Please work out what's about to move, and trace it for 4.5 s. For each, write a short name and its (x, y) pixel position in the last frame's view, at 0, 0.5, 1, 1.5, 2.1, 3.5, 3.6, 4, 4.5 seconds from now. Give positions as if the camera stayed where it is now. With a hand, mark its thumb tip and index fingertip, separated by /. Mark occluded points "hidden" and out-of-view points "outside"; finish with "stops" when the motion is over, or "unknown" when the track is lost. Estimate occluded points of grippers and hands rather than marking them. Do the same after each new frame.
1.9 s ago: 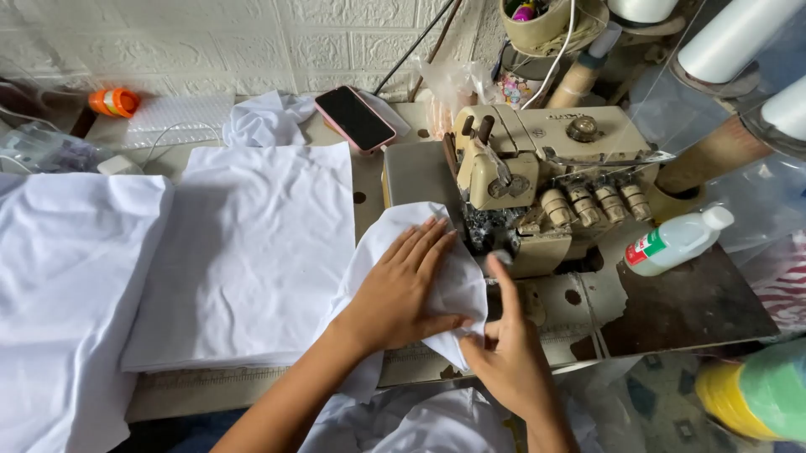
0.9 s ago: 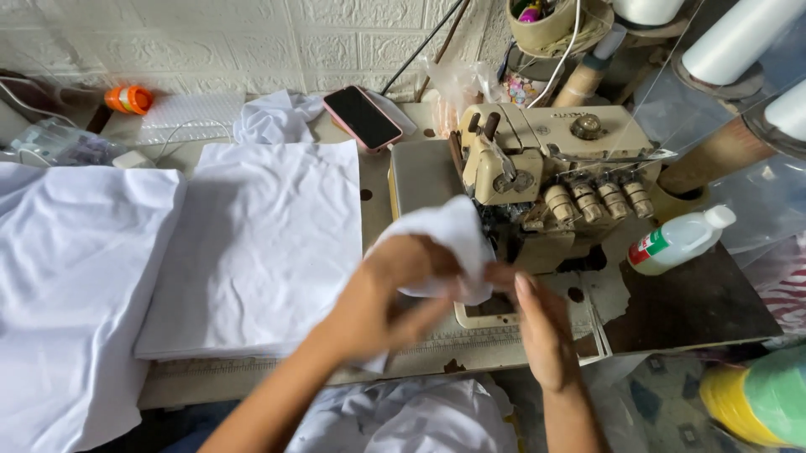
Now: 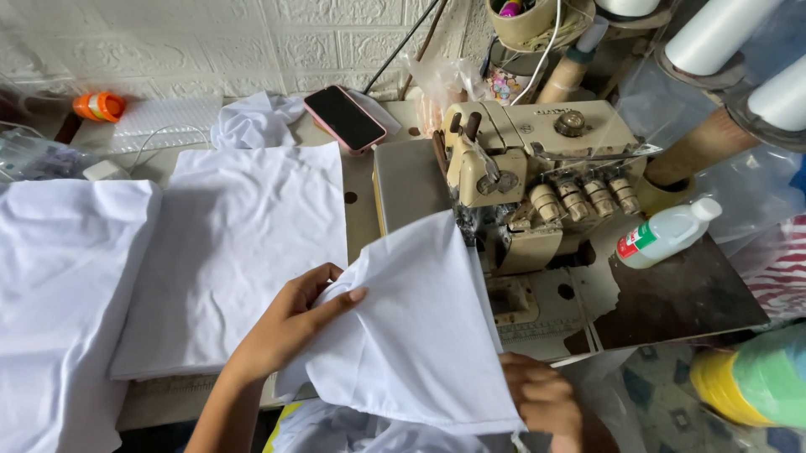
white fabric piece: (413, 330) (404, 315) (424, 312) (419, 313) (383, 275) hidden hidden hidden hidden
left hand: (361, 291)/(351, 305) (327, 289)/(305, 326) (362, 318)/(381, 296) (379, 359)/(389, 336) (361, 331)/(353, 335) (317, 355)/(321, 349) (315, 353)/(318, 350) (306, 337)/(315, 336) (300, 329)/(304, 331)
right hand: (488, 419)/(485, 420) (480, 408)/(471, 390) (479, 409)/(468, 385) (494, 433)/(500, 375) (448, 306)/(439, 302) (418, 427)/(430, 417) (400, 412)/(413, 407) (341, 341)/(335, 323) (335, 342)/(326, 352)

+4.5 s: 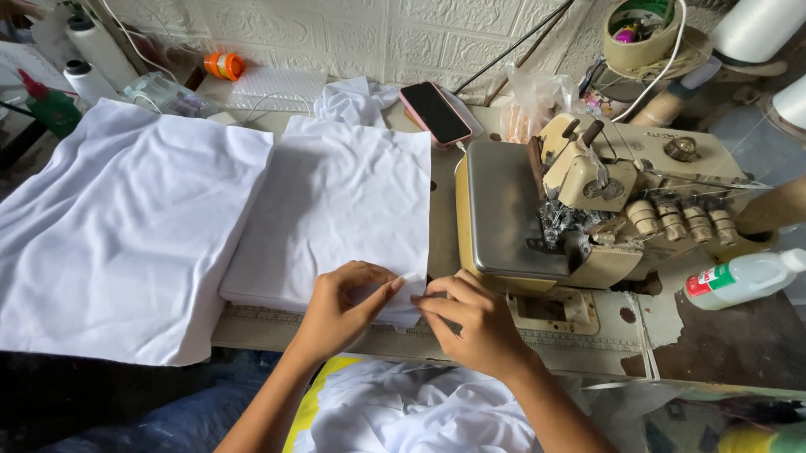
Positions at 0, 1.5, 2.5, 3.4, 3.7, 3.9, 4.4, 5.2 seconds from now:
white fabric piece: (340, 214) (347, 195) (429, 325) (428, 306) (431, 317) (446, 330) (487, 356) (482, 278)
left hand: (402, 283)/(401, 287) (285, 259)/(292, 250) (371, 227)/(367, 254) (560, 282)/(547, 234) (568, 287)/(546, 232) (510, 280)/(475, 223) (500, 355)/(504, 350) (507, 321)/(519, 294)
right hand: (425, 303)/(418, 309) (427, 220)/(430, 218) (571, 257)/(567, 259) (532, 334)/(533, 310) (528, 362)/(525, 359) (529, 369)/(524, 367) (534, 393)/(532, 389) (559, 279)/(559, 283)

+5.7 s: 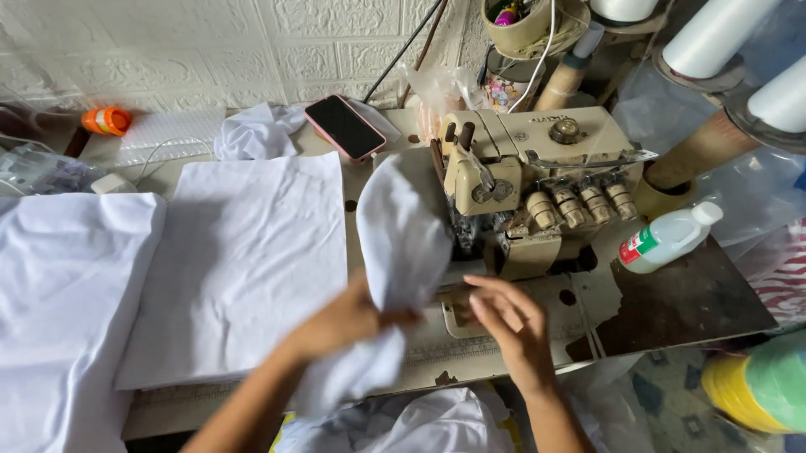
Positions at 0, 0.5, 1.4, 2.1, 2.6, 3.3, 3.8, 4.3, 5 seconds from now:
white fabric piece: (390, 271) (450, 363) (366, 426) (398, 372) (395, 380) (419, 378) (443, 391) (431, 356) (400, 254)
left hand: (418, 319)/(416, 298) (440, 321)/(416, 308) (357, 343)/(384, 336) (337, 286)/(324, 253) (449, 303)/(439, 257) (422, 323)/(374, 314) (422, 379)/(450, 403) (403, 409)/(430, 390) (410, 281)/(419, 260)
right hand: (474, 306)/(466, 285) (525, 265)/(514, 283) (499, 421)/(470, 383) (456, 311)/(467, 270) (471, 342)/(486, 300) (485, 385)/(488, 385) (504, 415)/(510, 430) (499, 374)/(494, 381) (493, 285)/(487, 275)

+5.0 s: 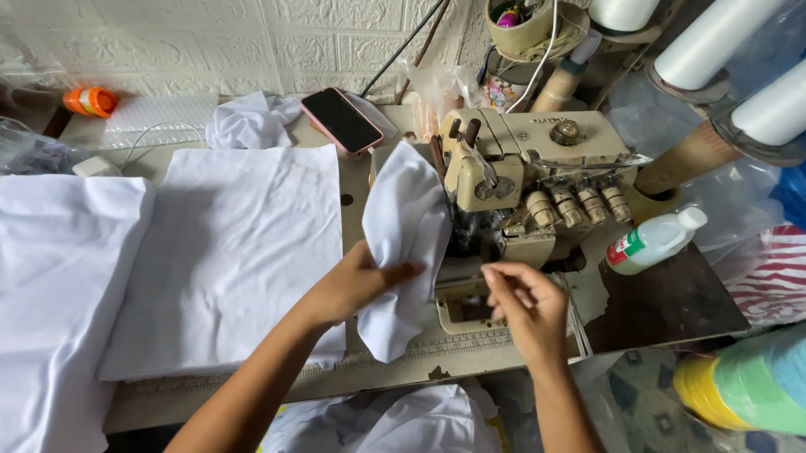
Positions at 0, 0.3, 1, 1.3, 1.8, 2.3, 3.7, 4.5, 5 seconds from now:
white fabric piece: (403, 245) (454, 341) (461, 362) (435, 364) (441, 376) (419, 373) (390, 270) (399, 316) (406, 343)
left hand: (412, 272)/(420, 252) (476, 443)/(471, 400) (409, 404)/(385, 403) (455, 314)/(445, 330) (414, 358)/(415, 356) (399, 332)/(360, 336) (385, 251)/(377, 240) (376, 334)/(377, 306) (359, 304)/(348, 318)
right hand: (492, 279)/(486, 270) (502, 270)/(495, 285) (531, 278)/(512, 282) (466, 361)/(474, 356) (506, 349)/(488, 335) (483, 397)/(476, 389) (515, 298)/(504, 290) (476, 350)/(432, 309) unknown

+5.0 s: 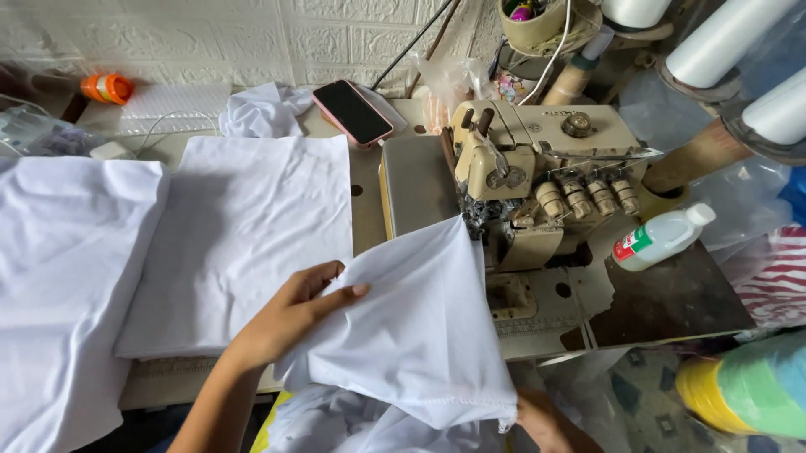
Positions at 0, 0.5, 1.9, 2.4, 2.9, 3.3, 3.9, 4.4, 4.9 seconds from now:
white fabric piece: (413, 327) (420, 309) (425, 304) (408, 284) (376, 313) (418, 366) hidden hidden hidden
left hand: (368, 288)/(356, 301) (367, 274)/(349, 295) (375, 344)/(366, 335) (351, 338)/(336, 323) (359, 400)/(352, 370) (366, 424)/(374, 397) (326, 349)/(329, 332) (323, 334)/(325, 332) (319, 332)/(323, 333)

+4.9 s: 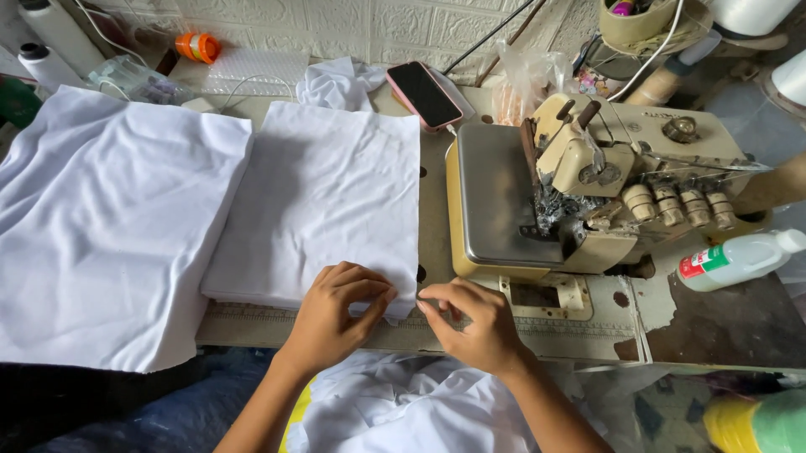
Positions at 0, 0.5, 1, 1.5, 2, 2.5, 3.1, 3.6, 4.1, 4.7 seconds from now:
white fabric piece: (324, 204) (324, 204) (325, 202) (331, 195) (337, 182) (317, 164) (523, 241) (426, 299) (432, 305) (444, 311)
left hand: (392, 297)/(394, 299) (399, 302)/(398, 300) (396, 292)/(394, 296) (367, 220)/(368, 230) (284, 250)/(293, 234) (186, 203)/(207, 206) (285, 194)/(320, 190) (493, 246)/(501, 228) (550, 259)/(540, 219) (512, 261)/(463, 204)
right hand: (423, 302)/(422, 300) (428, 300)/(425, 296) (423, 310)/(408, 303) (413, 298)/(412, 290) (406, 213)/(405, 211) (411, 142)/(407, 142) (796, 211)/(799, 197) (546, 239)/(551, 237) (537, 301)/(536, 288) (524, 363)/(520, 353)

